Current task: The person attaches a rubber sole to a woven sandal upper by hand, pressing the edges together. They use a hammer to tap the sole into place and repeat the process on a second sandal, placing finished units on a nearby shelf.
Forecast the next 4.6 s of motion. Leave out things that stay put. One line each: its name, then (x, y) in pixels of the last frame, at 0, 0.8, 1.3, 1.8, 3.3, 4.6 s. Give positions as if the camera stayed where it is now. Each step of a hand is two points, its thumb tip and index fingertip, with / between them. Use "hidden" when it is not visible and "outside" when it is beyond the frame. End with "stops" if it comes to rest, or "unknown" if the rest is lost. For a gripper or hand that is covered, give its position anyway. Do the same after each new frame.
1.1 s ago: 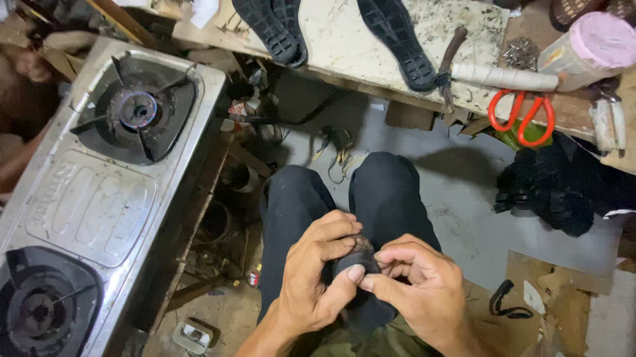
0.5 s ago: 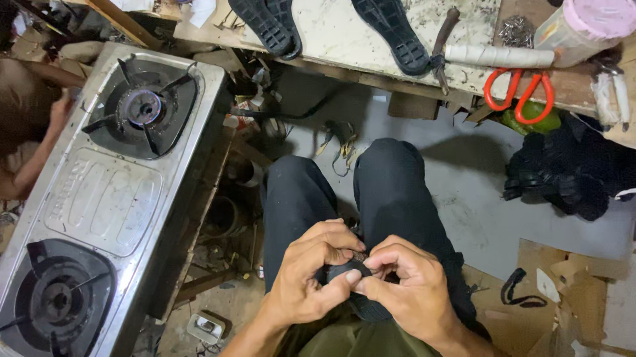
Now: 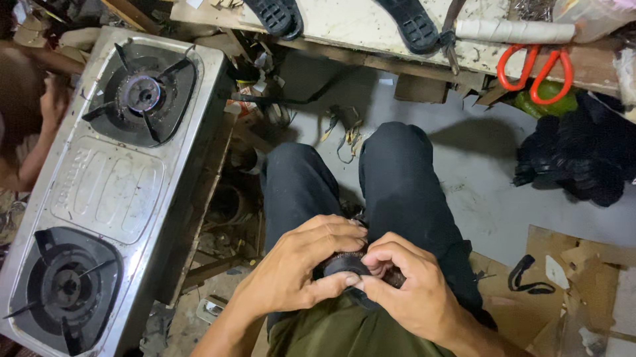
brown woven sandal with black rubber sole: (350, 269) (322, 284) (319, 286) (319, 288) (331, 290) (356, 298)
left hand: (349, 282)/(353, 249) (303, 301)/(305, 275) (305, 307)/(307, 276) (310, 315)/(313, 296) (312, 312)/(310, 291) (353, 337)/(368, 275)
right hand: (362, 279)/(371, 265) (340, 310)/(345, 286) (321, 316)/(326, 291) (324, 305)/(333, 298) (361, 309)/(365, 286) (379, 309)/(381, 276)

